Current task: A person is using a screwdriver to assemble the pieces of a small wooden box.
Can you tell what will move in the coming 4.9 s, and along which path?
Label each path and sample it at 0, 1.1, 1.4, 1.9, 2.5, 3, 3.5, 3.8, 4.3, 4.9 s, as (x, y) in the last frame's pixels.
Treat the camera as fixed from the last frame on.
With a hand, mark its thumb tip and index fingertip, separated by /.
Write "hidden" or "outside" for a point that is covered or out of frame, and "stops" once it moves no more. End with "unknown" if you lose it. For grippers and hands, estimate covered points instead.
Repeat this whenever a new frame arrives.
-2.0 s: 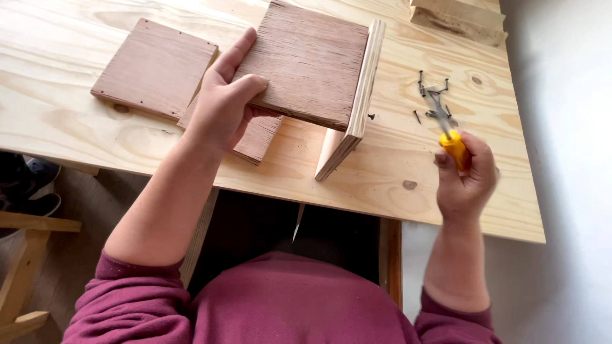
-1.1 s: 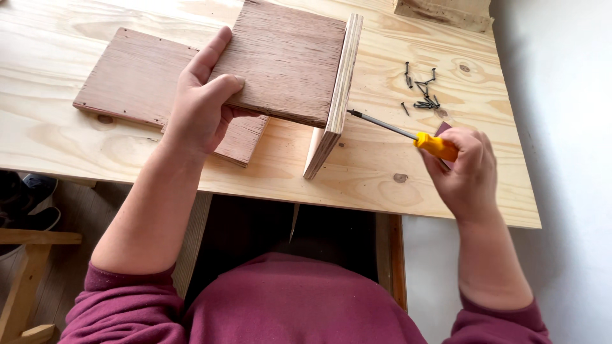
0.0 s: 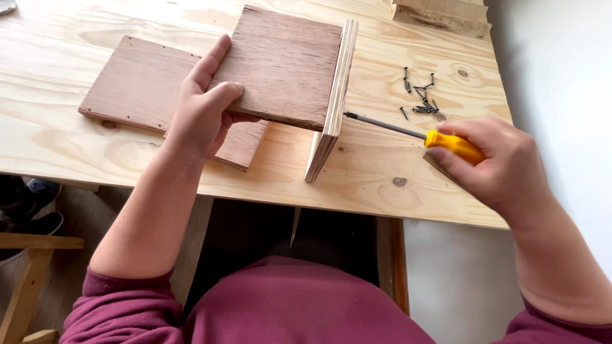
yellow-handled screwdriver: (429, 138) (434, 133) (440, 123) (437, 120) (422, 137) (423, 136) (430, 141) (440, 127) (409, 143) (410, 178)
L-shaped plywood assembly: (306, 86) (307, 81) (307, 82) (307, 82) (310, 82) (309, 83) (311, 87) (306, 86) (313, 72) (302, 73)
left hand: (241, 89)/(228, 36) (244, 85)/(232, 31) (244, 85)/(231, 35) (246, 86)/(234, 34) (245, 85)/(232, 32) (248, 86)/(236, 34) (252, 85)/(241, 35) (247, 89)/(232, 40) (260, 73)/(236, 22) (244, 61)/(233, 17)
right hand: (438, 154)/(443, 134) (430, 142)/(443, 133) (444, 122)/(456, 120) (445, 106)/(448, 106) (411, 150)/(427, 161) (405, 152)/(415, 161) (395, 140)/(412, 167) (391, 118)/(393, 115) (379, 112)/(377, 134) (416, 152)/(401, 154)

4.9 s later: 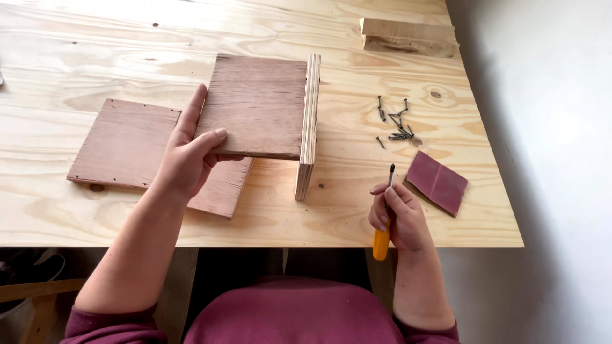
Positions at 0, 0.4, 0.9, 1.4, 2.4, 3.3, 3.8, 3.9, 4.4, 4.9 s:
yellow-handled screwdriver: (385, 214) (409, 218) (399, 222) (394, 223) (380, 181) (418, 185) (417, 186) (416, 186) (417, 171) (413, 149)
L-shaped plywood assembly: (277, 118) (311, 127) (328, 134) (333, 147) (339, 145) (349, 163) (349, 162) (349, 162) (348, 158) (352, 149)
plywood panel with drilled holes: (125, 143) (125, 143) (125, 143) (125, 143) (132, 131) (231, 118) (268, 122) (279, 124) (291, 142) (300, 144)
left hand: (217, 127)/(204, 87) (286, 107)/(284, 48) (358, 169)/(368, 120) (119, 110)/(93, 80) (138, 134)/(49, 62) (208, 118)/(211, 89) (279, 108)/(274, 95) (284, 106)/(278, 100) (296, 108)/(294, 107) (324, 126)/(318, 90)
right hand: (389, 189)/(375, 192) (419, 195)/(403, 195) (390, 207)/(389, 193) (393, 203)/(385, 195) (357, 177)/(370, 172) (397, 171)/(401, 159) (398, 170)/(402, 163) (398, 170)/(400, 161) (399, 156)/(403, 146) (396, 137)/(400, 132)

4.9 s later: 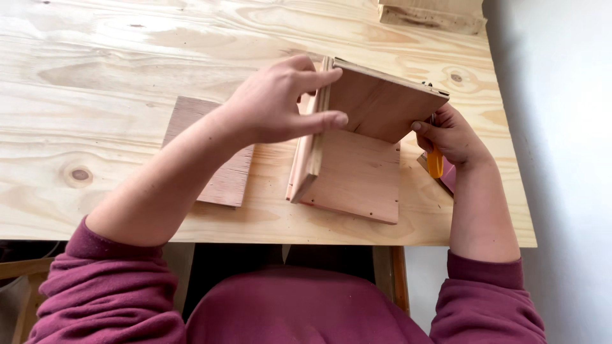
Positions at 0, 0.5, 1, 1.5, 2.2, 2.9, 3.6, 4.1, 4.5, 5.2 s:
yellow-handled screwdriver: (434, 140) (413, 117) (380, 216) (386, 211) (411, 219) (408, 223) (429, 225) (441, 143) (423, 146) (397, 177)
L-shaped plywood assembly: (363, 137) (360, 125) (354, 122) (364, 115) (371, 115) (376, 113) (369, 92) (390, 87) (360, 88) (357, 88)
plywood panel with drilled holes: (311, 134) (315, 140) (314, 137) (340, 153) (367, 163) (364, 167) (371, 143) (332, 121) (326, 133) (314, 129)
black screw: hidden hidden hidden hidden hidden hidden (335, 178) hidden hidden (392, 133)
left hand: (342, 117)/(334, 72) (316, 130)/(327, 78) (303, 117)/(314, 90) (319, 134)/(310, 120) (326, 150)/(324, 134) (331, 160)/(364, 78) (342, 144)/(326, 110) (299, 137)/(286, 133) (305, 154)/(295, 142) (301, 149)/(295, 131)
right hand: (415, 126)/(420, 121) (398, 105)/(397, 100) (347, 221)/(355, 191) (351, 215)/(363, 207) (386, 206)/(392, 214) (382, 212)/(386, 214) (419, 197)/(411, 184) (408, 121)/(412, 103) (396, 126)/(397, 113) (379, 188)/(393, 172)

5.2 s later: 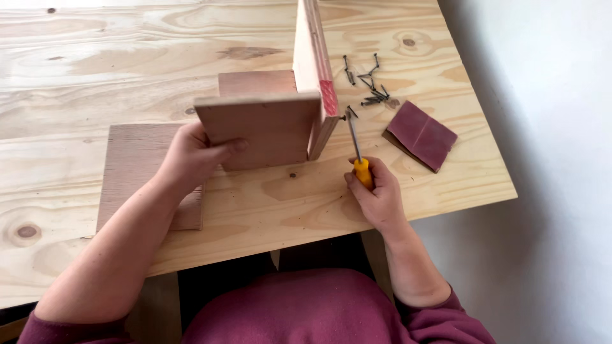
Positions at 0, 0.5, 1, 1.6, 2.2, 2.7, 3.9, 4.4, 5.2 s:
yellow-handled screwdriver: (361, 161) (374, 154) (364, 154) (404, 130) (404, 124) (411, 116) (421, 104) (413, 113) (407, 122)
plywood panel with drilled holes: (262, 130) (249, 134) (251, 135) (251, 135) (252, 138) (253, 137) (258, 136) (259, 135) (252, 133)
left hand: (252, 154)/(243, 136) (241, 143)/(241, 125) (240, 145)/(239, 130) (240, 150)/(238, 134) (241, 154)/(239, 136) (240, 154)/(241, 140) (242, 155)/(243, 142) (242, 151)/(242, 137) (239, 149)/(241, 133)
right hand: (344, 176)/(355, 155) (357, 167)/(358, 153) (352, 174)/(352, 145) (402, 137)/(409, 117) (405, 128)/(408, 109) (433, 115)/(418, 99) (414, 105)/(429, 94) (410, 126)/(411, 107) (407, 135)/(411, 122)

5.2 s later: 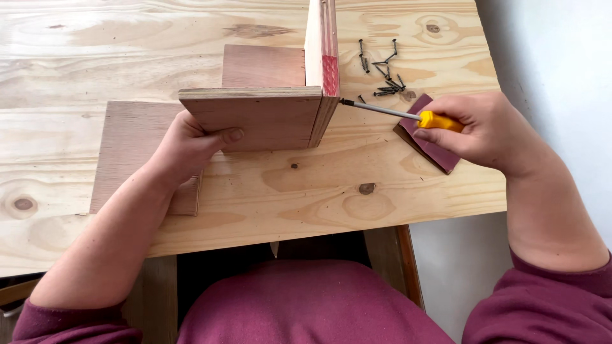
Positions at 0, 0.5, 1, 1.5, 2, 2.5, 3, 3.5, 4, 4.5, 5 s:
yellow-handled screwdriver: (422, 118) (427, 106) (426, 100) (425, 98) (433, 91) (430, 92) (427, 93) (426, 103) (423, 101) (424, 126) (433, 116)
black screw: (341, 100) (346, 105) (346, 104) (347, 103) (345, 99) (341, 94) (340, 90) (344, 97) (343, 99) (348, 112) (346, 106)
right hand: (421, 133)/(426, 118) (425, 115)/(425, 95) (428, 112)/(424, 95) (424, 118)/(425, 95) (414, 104)/(430, 83) (417, 93)/(440, 84) (419, 89)/(438, 85) (409, 116)/(433, 92) (418, 84)/(420, 93) (399, 125)/(436, 134) (386, 108)/(412, 118)

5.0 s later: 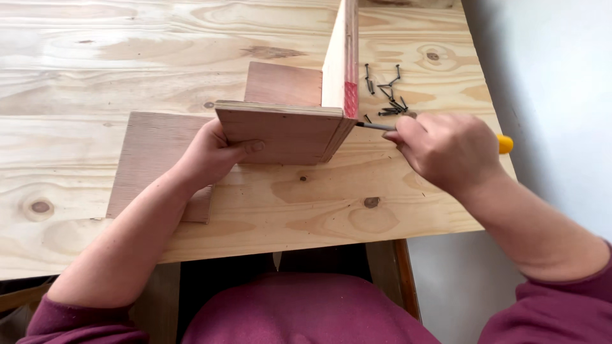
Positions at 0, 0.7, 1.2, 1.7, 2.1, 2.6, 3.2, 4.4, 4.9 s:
yellow-handled screwdriver: (437, 135) (428, 136) (421, 129) (386, 117) (407, 130) (408, 144) (382, 154) (396, 161) (394, 161)
black screw: (368, 119) (368, 119) (368, 119) (379, 129) (387, 137) (386, 138) (354, 159) (340, 160) (339, 156)
right hand: (394, 126)/(418, 136) (387, 133)/(403, 155) (400, 144)/(398, 141) (366, 119)/(368, 116) (383, 133)/(380, 121) (385, 148)/(390, 143) (362, 160)/(358, 155) (342, 158)/(347, 159) (342, 158)/(344, 157)

